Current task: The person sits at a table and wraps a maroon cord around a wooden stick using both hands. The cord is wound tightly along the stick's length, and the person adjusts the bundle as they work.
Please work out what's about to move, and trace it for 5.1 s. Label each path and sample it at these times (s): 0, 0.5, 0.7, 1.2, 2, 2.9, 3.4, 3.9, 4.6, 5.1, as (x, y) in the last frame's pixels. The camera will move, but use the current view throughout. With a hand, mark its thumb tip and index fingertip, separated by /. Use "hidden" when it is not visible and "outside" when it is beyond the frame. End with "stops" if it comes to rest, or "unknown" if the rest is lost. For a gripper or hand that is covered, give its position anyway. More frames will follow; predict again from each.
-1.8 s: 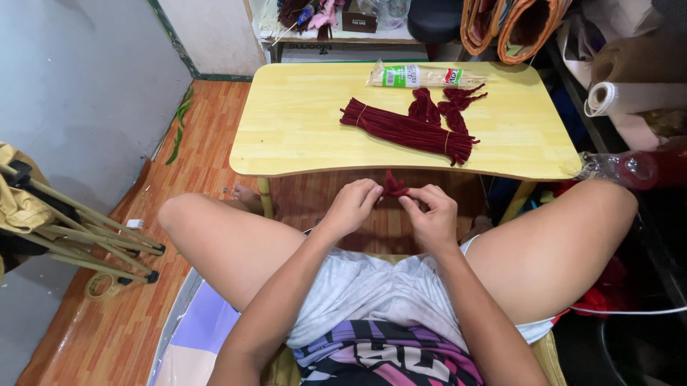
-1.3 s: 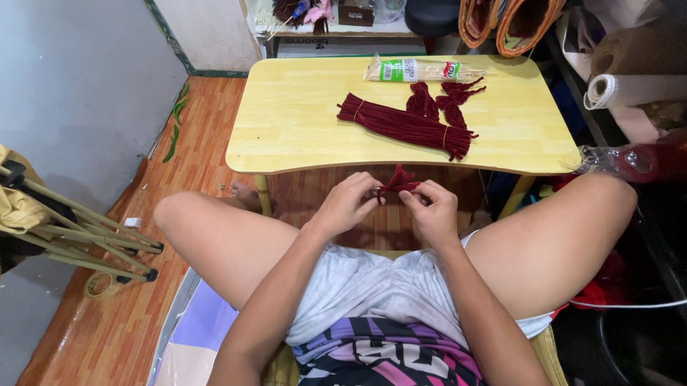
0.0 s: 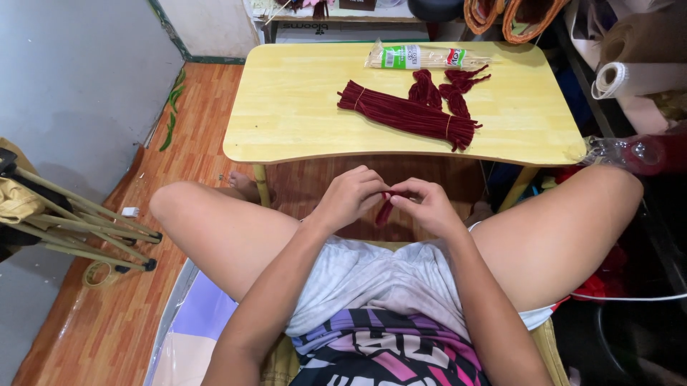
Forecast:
small fringed maroon pipe-cleaner piece: (385, 205) (387, 192) (389, 195) (388, 202) (397, 185) (393, 187) (393, 189) (393, 189) (398, 192) (400, 198)
thin wooden stick: hidden hidden (367, 190) hidden hidden (380, 181) (373, 182) hidden hidden (413, 184)
left hand: (384, 193)/(383, 194) (379, 195)/(378, 199) (387, 195)/(381, 185) (390, 185)/(387, 183) (387, 184)/(386, 182) (385, 191)/(390, 180) (382, 182)/(387, 184) (386, 179)/(386, 179) (386, 191)/(383, 192) (381, 185)/(378, 188)
right hand: (390, 199)/(386, 189) (389, 200)/(385, 196) (393, 197)/(390, 193) (396, 194)/(395, 188) (400, 190)/(400, 184) (398, 192)/(396, 184) (398, 194)/(394, 186) (400, 192)/(399, 184) (401, 196)/(399, 190) (423, 178)/(418, 185)

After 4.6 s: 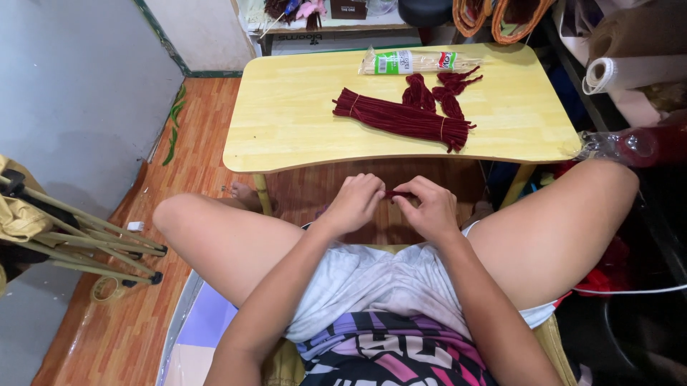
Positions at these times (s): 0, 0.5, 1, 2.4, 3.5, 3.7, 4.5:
small fringed maroon pipe-cleaner piece: (394, 194) (396, 199) (402, 204) (399, 213) (386, 178) (388, 178) (374, 172)
thin wooden stick: hidden (409, 185) (409, 191) (401, 196) (364, 187) (368, 186) (356, 172)
left hand: (382, 193)/(379, 194) (377, 188)/(375, 191) (385, 195)/(383, 195) (389, 198)/(388, 198) (372, 175)/(372, 180) (377, 179)/(377, 178) (360, 170)/(366, 171)
right hand: (397, 198)/(395, 192) (418, 179)/(413, 186) (411, 187)/(410, 189) (400, 193)/(401, 197) (401, 185)/(400, 175) (403, 182)/(402, 173) (382, 194)/(381, 194)

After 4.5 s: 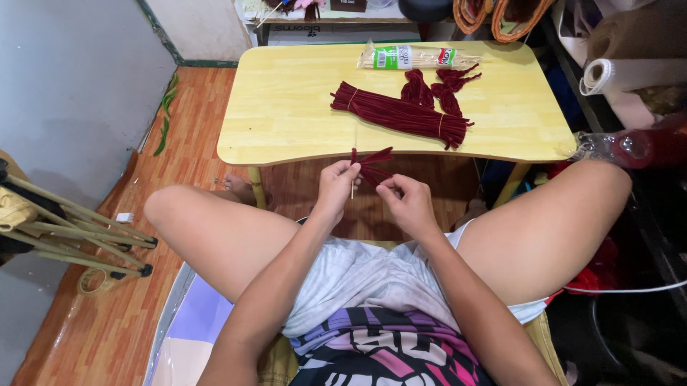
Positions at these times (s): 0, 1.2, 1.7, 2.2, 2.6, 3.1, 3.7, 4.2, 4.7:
small fringed maroon pipe-cleaner piece: (371, 167) (370, 167) (370, 168) (365, 172) (377, 180) (368, 182) (366, 180) (368, 186) (372, 184)
thin wooden stick: (353, 167) (353, 166) (353, 167) (351, 160) (367, 158) (365, 152) (364, 151) (381, 165) (384, 164)
left hand: (358, 165)/(363, 166) (359, 164)/(363, 166) (359, 164)/(363, 167) (354, 163)/(357, 168) (367, 168)/(372, 170) (363, 164)/(369, 163) (361, 162)/(367, 163) (368, 180)/(373, 184) (371, 180)/(376, 177)
right hand: (380, 190)/(379, 190) (378, 196)/(378, 202) (372, 201)/(371, 208) (389, 184)/(385, 181) (392, 181)/(391, 184) (368, 197)/(365, 201) (382, 187)/(379, 187) (403, 173)/(399, 176) (404, 173)/(399, 185)

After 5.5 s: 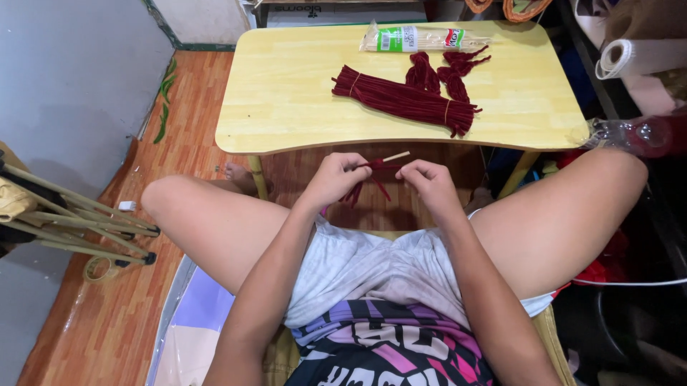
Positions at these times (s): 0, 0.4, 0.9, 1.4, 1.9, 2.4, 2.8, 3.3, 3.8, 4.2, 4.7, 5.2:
small fringed maroon pipe-cleaner piece: (371, 175) (372, 171) (370, 168) (366, 167) (374, 164) (369, 164) (382, 166) (385, 162) (373, 156) (387, 162) (381, 155) (380, 152)
thin wooden stick: (388, 160) (386, 153) (372, 149) (364, 150) (368, 150) (361, 147) (378, 150) (368, 168) (359, 150) (372, 158) (363, 161) (365, 149)
left hand: (366, 172)/(371, 174) (369, 170)/(373, 170) (368, 161)/(370, 160) (360, 157)/(361, 158) (367, 159)/(369, 161) (360, 157)/(363, 161) (371, 165)/(372, 166) (372, 160)/(378, 163) (362, 153)/(364, 159) (373, 163)/(374, 169) (367, 158)/(370, 164) (371, 159)/(372, 157)
right hand: (403, 170)/(396, 176) (404, 165)/(397, 175) (377, 201)/(376, 203) (394, 187)/(399, 193) (380, 186)/(374, 187) (382, 183)/(384, 192) (400, 174)/(397, 186) (405, 172)/(402, 184) (379, 188)/(378, 194) (412, 174)/(406, 172) (394, 174)/(392, 185) (380, 185)/(377, 194)

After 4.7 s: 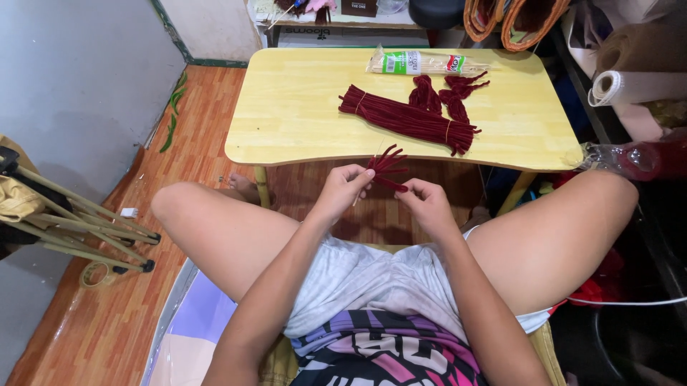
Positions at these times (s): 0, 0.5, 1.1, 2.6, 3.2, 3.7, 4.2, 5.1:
small fringed maroon pipe-cleaner piece: (385, 169) (385, 166) (374, 165) (391, 195) (390, 200) (384, 198) (390, 202) (388, 208)
thin wooden stick: (368, 175) (371, 163) (360, 158) (401, 176) (407, 182) (468, 190) (443, 202) (412, 192)
left hand: (372, 172)/(375, 178) (376, 173)/(377, 170) (365, 166)/(368, 166) (381, 187)/(386, 184) (386, 191)/(386, 191) (374, 190)/(374, 190) (382, 197)/(384, 193) (385, 202)/(383, 201)
right hand: (398, 188)/(396, 198) (384, 198)/(381, 206) (381, 198)/(377, 200) (415, 174)/(410, 172) (409, 177)/(408, 179) (493, 177)/(491, 184) (436, 180)/(432, 176) (393, 195)/(393, 195)

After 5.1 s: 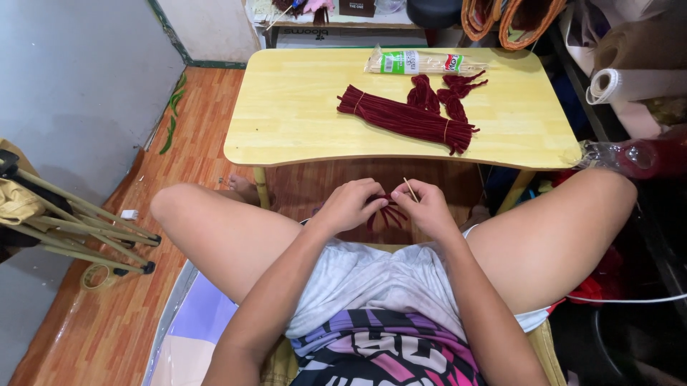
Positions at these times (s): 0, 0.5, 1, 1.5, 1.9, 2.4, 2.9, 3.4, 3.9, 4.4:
small fringed maroon pipe-cleaner piece: (386, 207) (386, 204) (349, 170) (373, 198) (369, 198) (369, 199) (368, 190) (369, 183) (364, 177) (351, 168)
left hand: (383, 201)/(382, 200) (381, 194)/(381, 194) (339, 158)/(343, 162) (368, 189)/(371, 188) (367, 187)/(369, 186) (366, 186)/(369, 185) (363, 182)/(365, 181) (368, 173)/(372, 165) (361, 163)/(362, 159) (340, 147)/(342, 150)
right hand: (392, 194)/(392, 194) (399, 190)/(399, 196) (454, 166)/(450, 172) (404, 193)/(401, 187) (403, 200)/(398, 196) (399, 202)/(394, 204) (411, 196)/(404, 201) (406, 198)/(400, 203) (405, 201)/(403, 210) (405, 200)/(404, 208)

